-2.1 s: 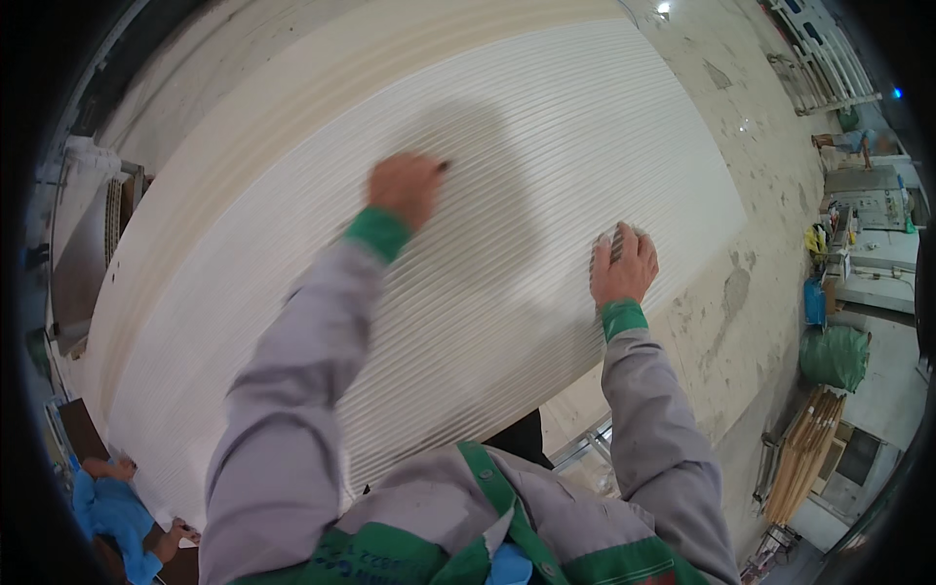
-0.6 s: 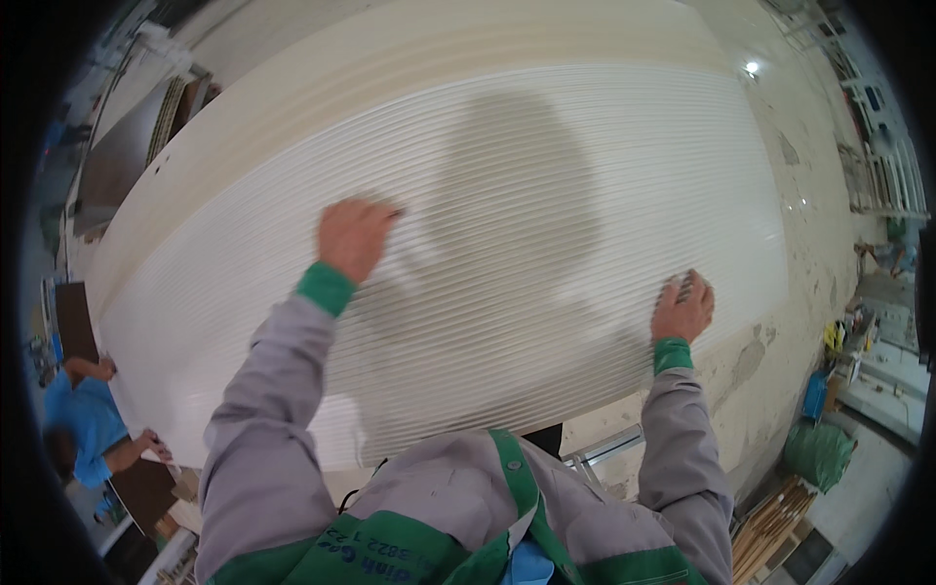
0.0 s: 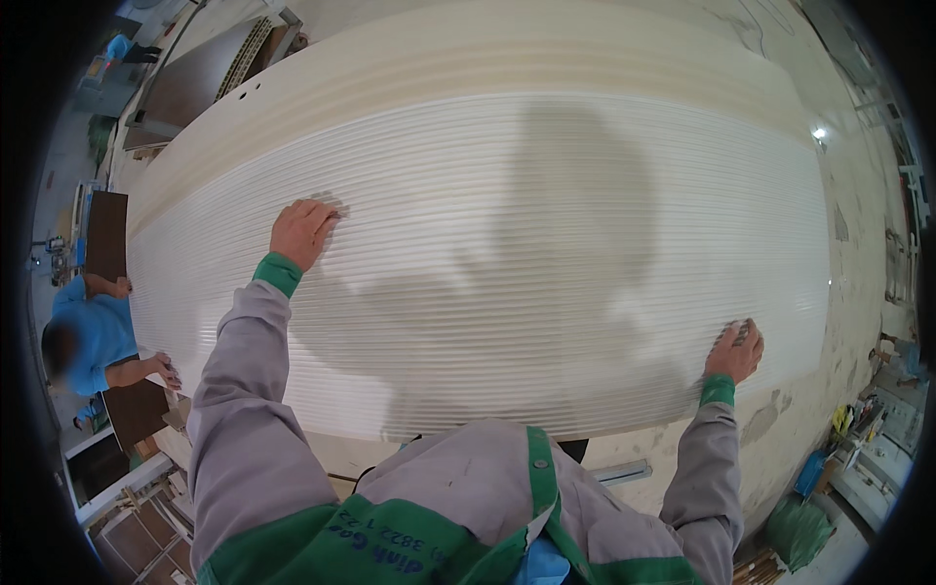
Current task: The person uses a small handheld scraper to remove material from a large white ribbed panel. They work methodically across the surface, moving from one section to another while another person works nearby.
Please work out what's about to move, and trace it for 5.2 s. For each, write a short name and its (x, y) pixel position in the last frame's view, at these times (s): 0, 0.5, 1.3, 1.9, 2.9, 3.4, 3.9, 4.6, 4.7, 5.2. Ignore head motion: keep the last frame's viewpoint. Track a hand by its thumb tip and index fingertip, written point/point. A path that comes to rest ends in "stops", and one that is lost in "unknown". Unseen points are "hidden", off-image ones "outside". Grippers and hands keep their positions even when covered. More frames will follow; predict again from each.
small dark scraper: (335, 214) (426, 198) (719, 195) (412, 200) (377, 211) (339, 209) (622, 181) (589, 179) (455, 186) (577, 181)
left hand: (331, 221)/(330, 213) (424, 206)/(424, 196) (713, 196)/(705, 193) (405, 206)/(408, 199) (372, 216)/(374, 210) (337, 215)/(335, 207) (614, 187)/(613, 182) (580, 182)/(580, 181) (444, 193)/(449, 186) (572, 184)/(572, 182)

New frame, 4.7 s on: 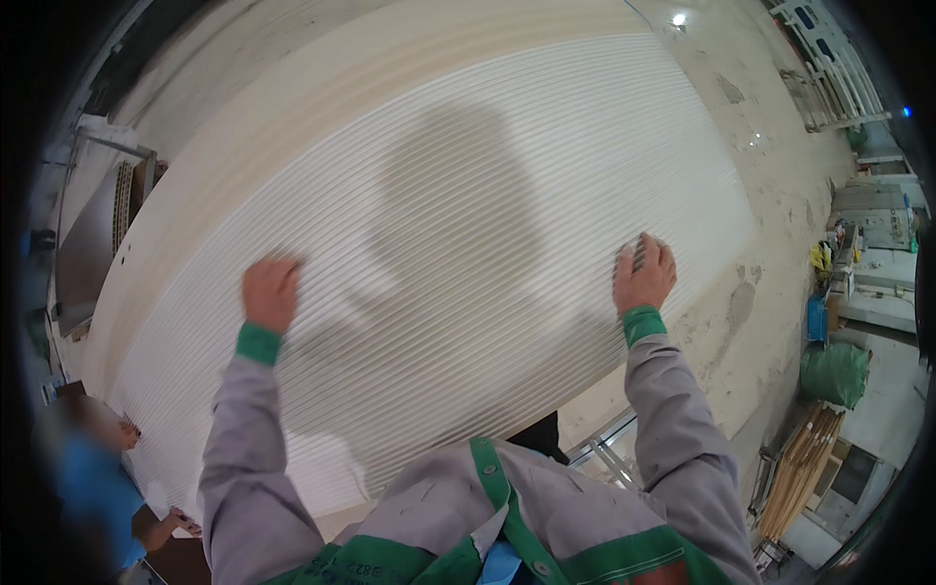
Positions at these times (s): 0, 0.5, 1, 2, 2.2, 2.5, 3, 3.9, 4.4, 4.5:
small dark scraper: (298, 263) (395, 201) (563, 123) (252, 300) (351, 226) (578, 111) (421, 183) (229, 314) (497, 139) (563, 112)
left hand: (292, 274)/(293, 266) (390, 207)/(391, 205) (551, 127)/(552, 127) (253, 306)/(249, 298) (346, 234)/(344, 226) (569, 117)/(567, 116) (413, 191)/(414, 188) (228, 320)/(227, 314) (486, 147)/(484, 148) (550, 120)/(550, 120)

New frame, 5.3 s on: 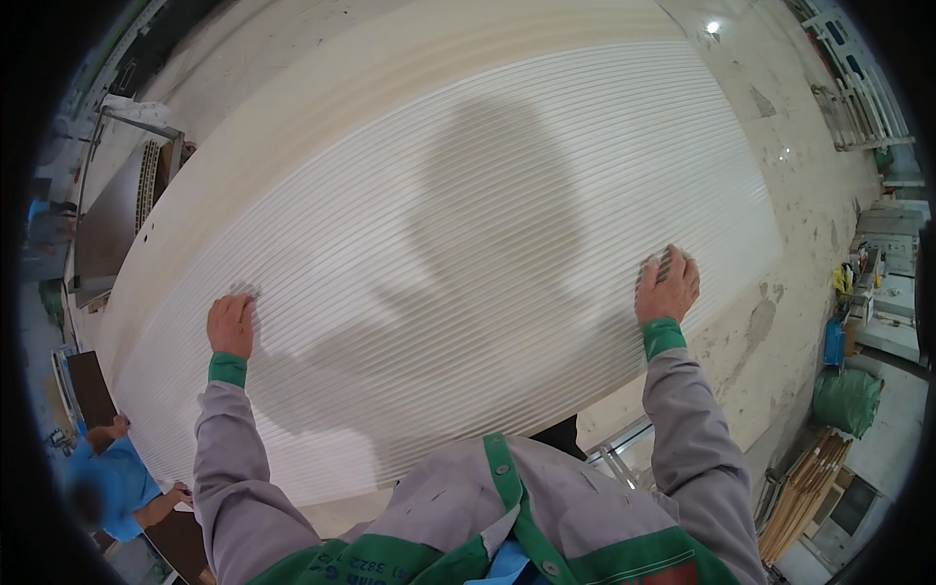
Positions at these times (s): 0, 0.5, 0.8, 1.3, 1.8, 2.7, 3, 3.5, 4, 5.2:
small dark scraper: (252, 298) (587, 120) (621, 108) (261, 292) (285, 262) (555, 122) (270, 275) (482, 152) (580, 117) (320, 231)
left hand: (249, 305)/(247, 297) (577, 127)/(577, 126) (613, 114)/(610, 114) (258, 296)/(259, 290) (280, 273)/(278, 264) (548, 126)/(542, 126) (266, 282)/(266, 273) (475, 158)/(475, 155) (566, 122)/(567, 124) (319, 237)/(319, 230)

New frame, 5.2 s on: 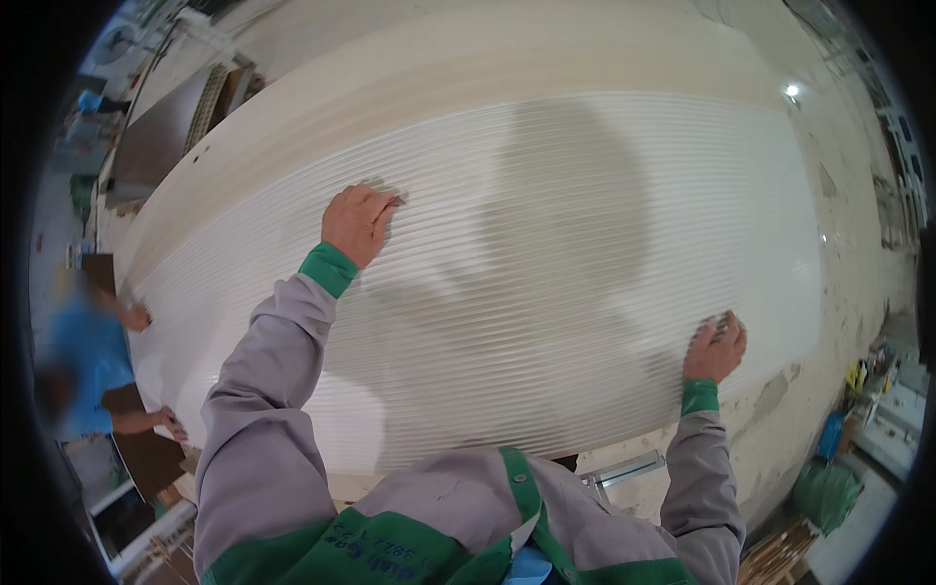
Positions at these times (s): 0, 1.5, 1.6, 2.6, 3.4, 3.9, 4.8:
small dark scraper: (395, 200) (524, 176) (644, 160) (302, 234) (535, 162) (687, 146) (619, 151)
left hand: (392, 207)/(394, 199) (513, 182)/(514, 177) (633, 164)/(631, 163) (303, 240)/(302, 231) (527, 168)/(529, 162) (676, 147)/(672, 146) (608, 154)/(609, 152)

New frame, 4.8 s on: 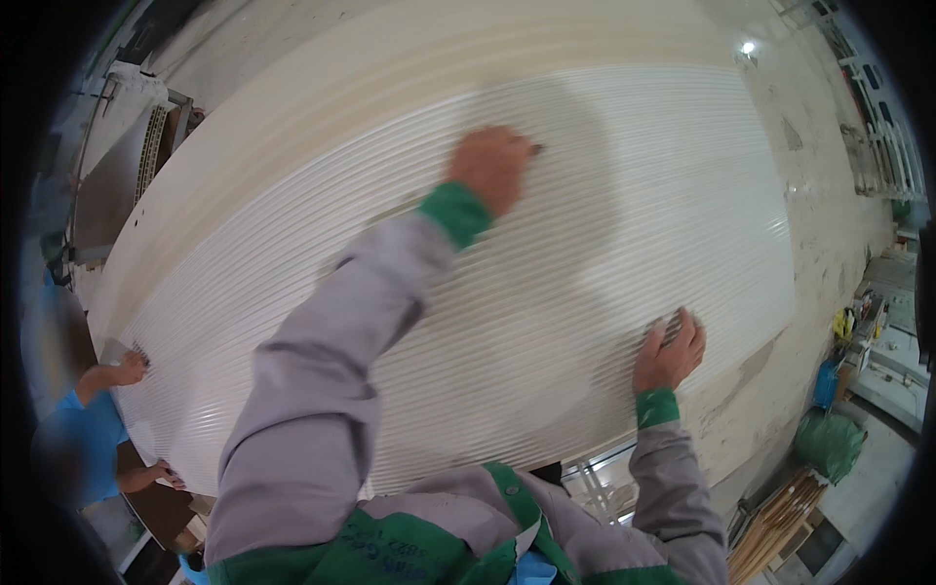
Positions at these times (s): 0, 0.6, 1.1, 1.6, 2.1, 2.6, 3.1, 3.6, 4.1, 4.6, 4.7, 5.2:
small dark scraper: (535, 149) (511, 159) (228, 285) (359, 205) (679, 112) (272, 251) (398, 187) (653, 117) (265, 255) (262, 249) (301, 226) (673, 109)
left hand: (522, 155)/(525, 152) (489, 169)/(499, 165) (228, 291)/(228, 281) (353, 213)/(354, 205) (667, 116)/(659, 118) (270, 257)/(270, 250) (389, 198)/(390, 187) (638, 121)/(632, 121) (265, 262)/(264, 253) (260, 256)/(259, 245) (296, 234)/(297, 223) (659, 114)/(652, 116)

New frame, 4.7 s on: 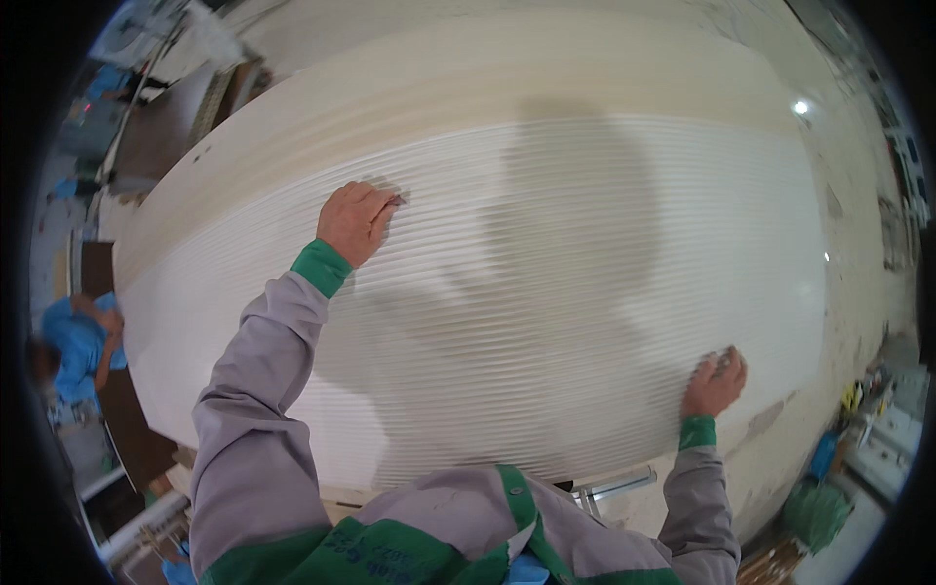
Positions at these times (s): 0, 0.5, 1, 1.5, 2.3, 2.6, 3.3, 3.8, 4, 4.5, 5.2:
small dark scraper: (398, 200) (748, 168) (479, 181) (477, 183) (499, 183) (285, 239) (641, 159) (684, 160) (459, 177) (451, 178) (604, 162)
left hand: (392, 207)/(395, 197) (736, 169)/(729, 171) (469, 187)/(471, 181) (468, 190)/(471, 182) (490, 191)/(491, 186) (283, 243)/(283, 233) (628, 163)/(625, 160) (672, 161)/(667, 159) (450, 185)/(454, 178) (445, 186)/(446, 176) (591, 164)/(592, 162)

